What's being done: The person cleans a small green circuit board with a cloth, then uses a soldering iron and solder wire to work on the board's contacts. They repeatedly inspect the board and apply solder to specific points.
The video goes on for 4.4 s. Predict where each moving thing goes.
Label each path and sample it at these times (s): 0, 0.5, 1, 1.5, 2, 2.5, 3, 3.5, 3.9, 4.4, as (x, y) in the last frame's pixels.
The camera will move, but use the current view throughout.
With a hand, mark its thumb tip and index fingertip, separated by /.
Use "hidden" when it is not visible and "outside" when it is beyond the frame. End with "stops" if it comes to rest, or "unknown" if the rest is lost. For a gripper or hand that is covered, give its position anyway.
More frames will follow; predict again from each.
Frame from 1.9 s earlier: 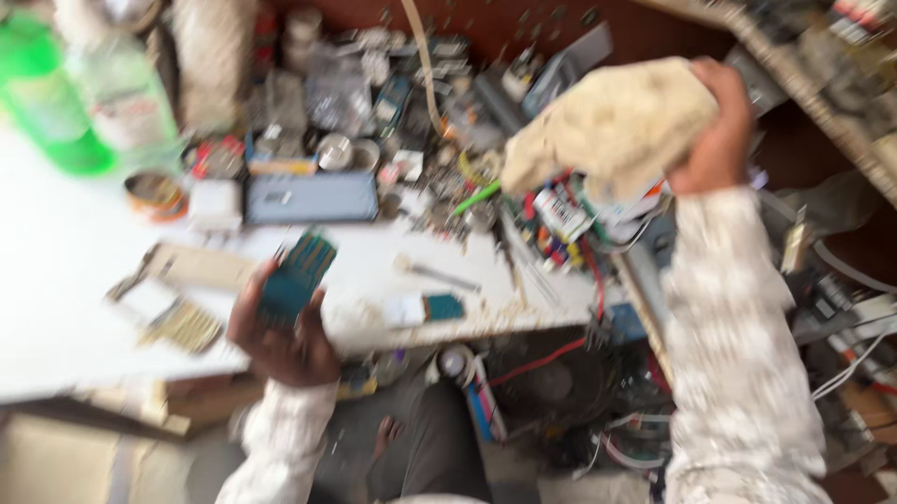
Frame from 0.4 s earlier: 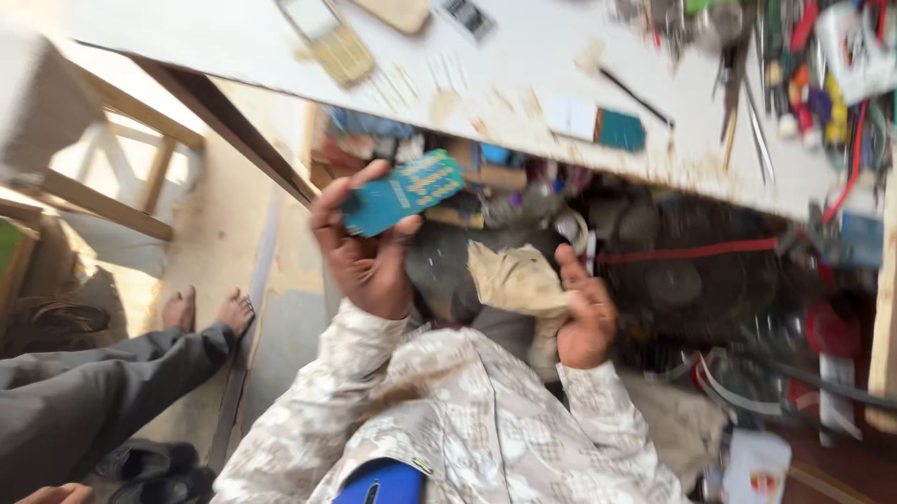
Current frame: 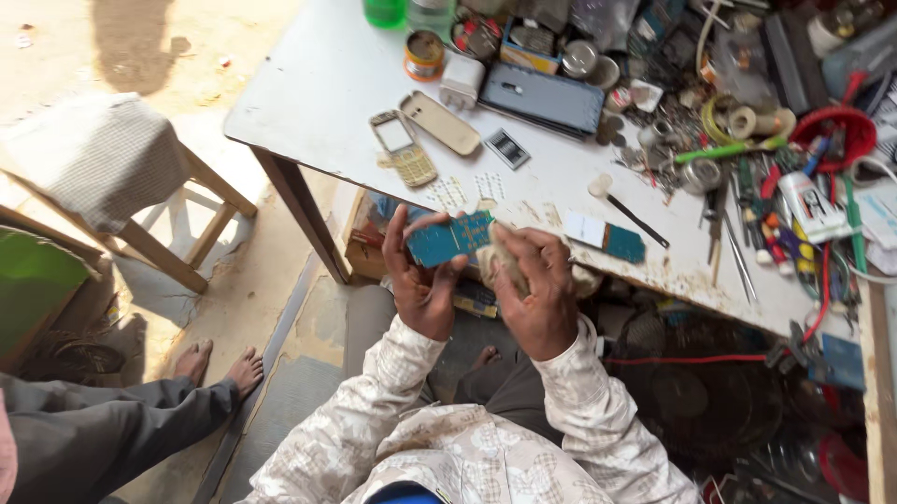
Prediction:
green keypad circuit board: (451, 239) (420, 267) (429, 270) (413, 272) (429, 275) (430, 262) (436, 258) (445, 257) (442, 261) (450, 266)
beige cleaning cloth: (502, 263) (456, 287) (464, 293) (451, 300) (469, 302) (465, 295) (467, 290) (482, 294) (478, 301) (485, 293)
left hand: (459, 260)/(405, 215) (436, 290)/(398, 256) (425, 300)/(406, 238) (405, 295)/(417, 249) (424, 292)/(431, 252) (429, 283)/(436, 247) (434, 280)/(444, 243) (442, 278)/(450, 240) stops
right hand: (501, 271)/(503, 232) (464, 288)/(441, 267) (466, 286)/(450, 272) (452, 320)/(432, 297) (476, 317)/(444, 292) (474, 317)/(443, 286) (479, 310)/(447, 283) (487, 312)/(457, 290) (485, 316)/(450, 299) (492, 315)/(466, 288)

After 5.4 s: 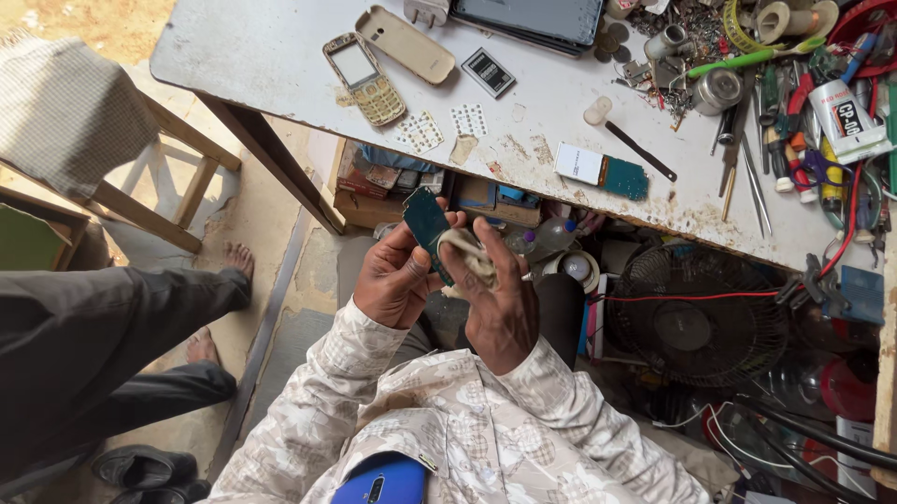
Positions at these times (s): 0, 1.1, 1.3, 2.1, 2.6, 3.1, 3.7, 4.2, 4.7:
beige cleaning cloth: (468, 259) (483, 269) (480, 273) (472, 272) (473, 259) (481, 270) (475, 270) (477, 272) (485, 263)
right hand: (481, 275)/(449, 249) (493, 281)/(460, 250) (495, 280)/(454, 249) (489, 288)/(443, 264) (490, 286)/(446, 254) (493, 278)/(453, 246) (487, 280)/(445, 258) (486, 286)/(445, 273) (493, 277)/(466, 239)

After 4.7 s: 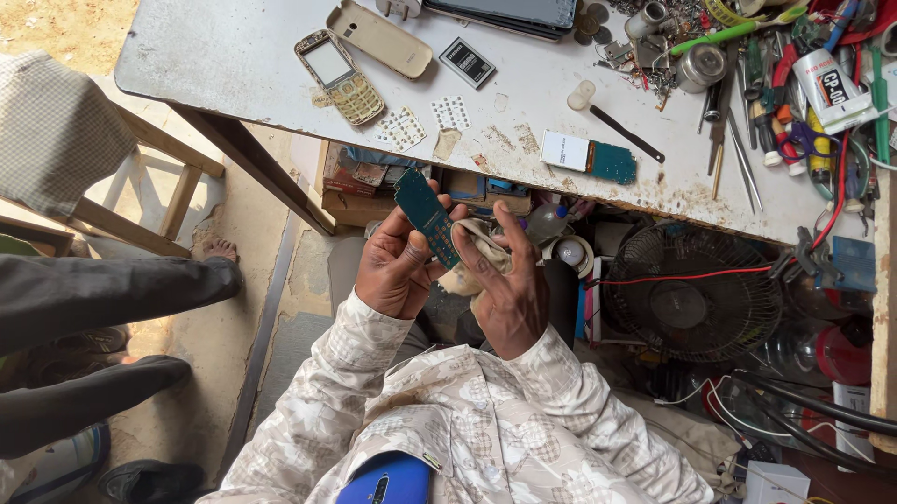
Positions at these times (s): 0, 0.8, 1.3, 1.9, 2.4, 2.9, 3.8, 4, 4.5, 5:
green keypad circuit board: (428, 217) (448, 184) (467, 164) (462, 151) (467, 112) (496, 99) (462, 101) stops
beige cleaning cloth: (475, 256) (545, 351) (727, 254) outside stops
circuit board with white screen: (589, 157) (589, 157) (589, 157) (589, 157) (589, 157) (589, 157) (587, 162) (596, 164) (596, 175) (600, 177)
grey metal spring clamp: (795, 258) (795, 258) (795, 258) (795, 258) (795, 258) (795, 258) (778, 264) (690, 269) (612, 226) (611, 227)
left hand: (420, 236)/(429, 190) (423, 192)/(450, 149) (442, 171)/(469, 128) (437, 154)/(460, 119) (443, 106)/(474, 88) (495, 136)/(529, 84) (552, 190)/(601, 89) (560, 191)/(604, 80) (557, 203)/(612, 83) (574, 206)/(607, 74)
right hand: (484, 269)/(454, 233) (530, 340)/(548, 296) (710, 245)/(761, 221) outside (556, 319)/(551, 287) (602, 299)/(601, 296) (799, 281)/(756, 275) (709, 293)/(686, 284) (625, 253)/(607, 247) (634, 256)/(581, 248)

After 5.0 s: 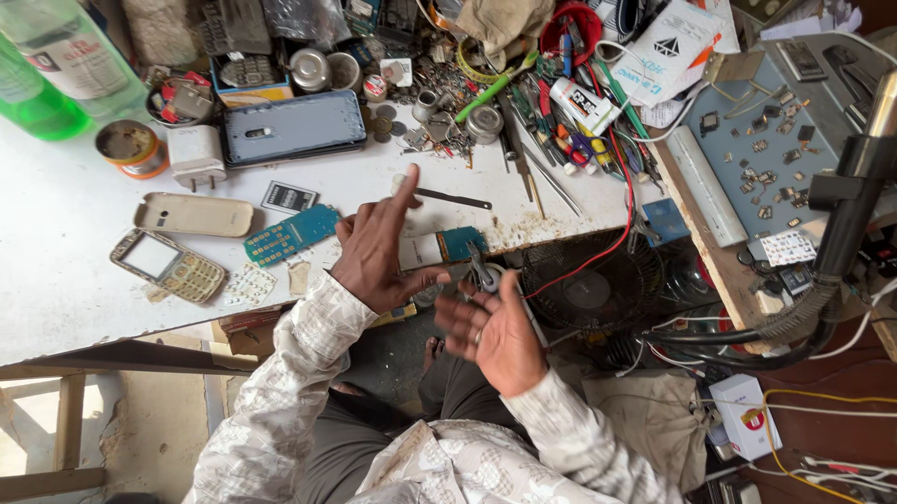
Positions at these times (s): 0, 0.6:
left hand: (437, 273)/(402, 166) (391, 205)/(383, 161)
right hand: (508, 289)/(464, 300) (531, 233)/(489, 184)

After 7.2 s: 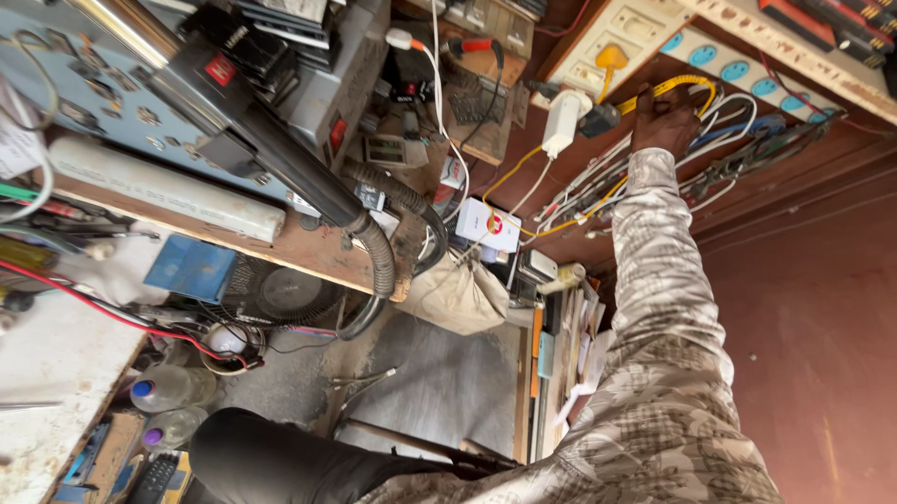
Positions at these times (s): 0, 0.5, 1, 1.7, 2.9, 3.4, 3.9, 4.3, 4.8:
yellow soldering iron: (648, 98) (756, 198) (735, 223) (174, 380) hidden hidden (229, 503) outside outside
right hand: (639, 36)/(660, 62) (821, 168)/(806, 170) (797, 358)/(801, 333) (219, 361)/(185, 350) (252, 420)/(249, 436) (327, 320)/(325, 327) (212, 343)/(201, 322) outside outside

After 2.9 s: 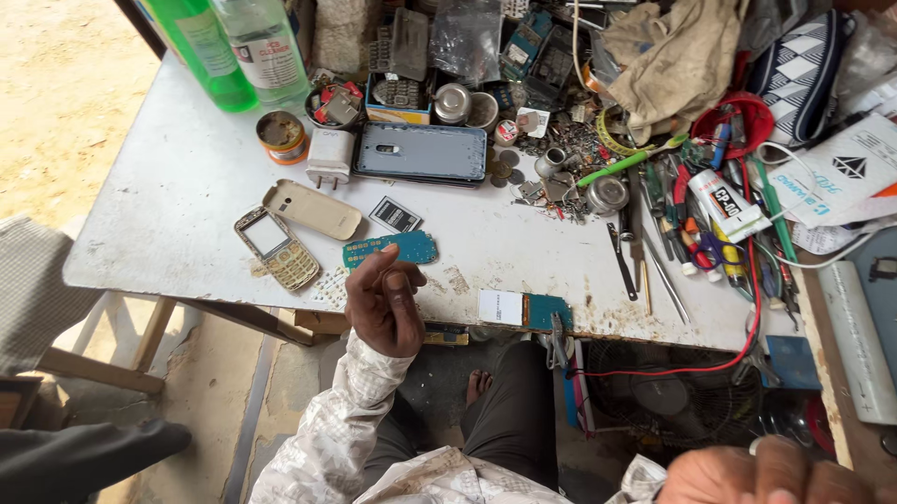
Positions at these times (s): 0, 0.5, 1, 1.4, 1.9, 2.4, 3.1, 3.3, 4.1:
yellow soldering iron: hidden hidden (663, 473) (685, 274) (679, 284) (685, 274) (688, 277) stops
small round flux tin: (279, 129) (279, 129) (279, 129) (279, 129) (279, 129) (279, 129) (279, 129) (279, 129) (480, 223)
left hand: (393, 276)/(386, 247) (389, 272)/(378, 248) (392, 252)/(367, 238) (446, 255)/(435, 242) (392, 272)/(406, 249) (312, 273)/(316, 245) (264, 152)/(202, 73) (301, 137)/(261, 24) (476, 242)/(482, 145)
right hand: outside outside (860, 457)/(847, 435) (703, 280)/(712, 269) (691, 293)/(700, 278) (694, 285)/(707, 273) (707, 279)/(704, 274) (705, 279)/(703, 274) (701, 285)/(710, 276)

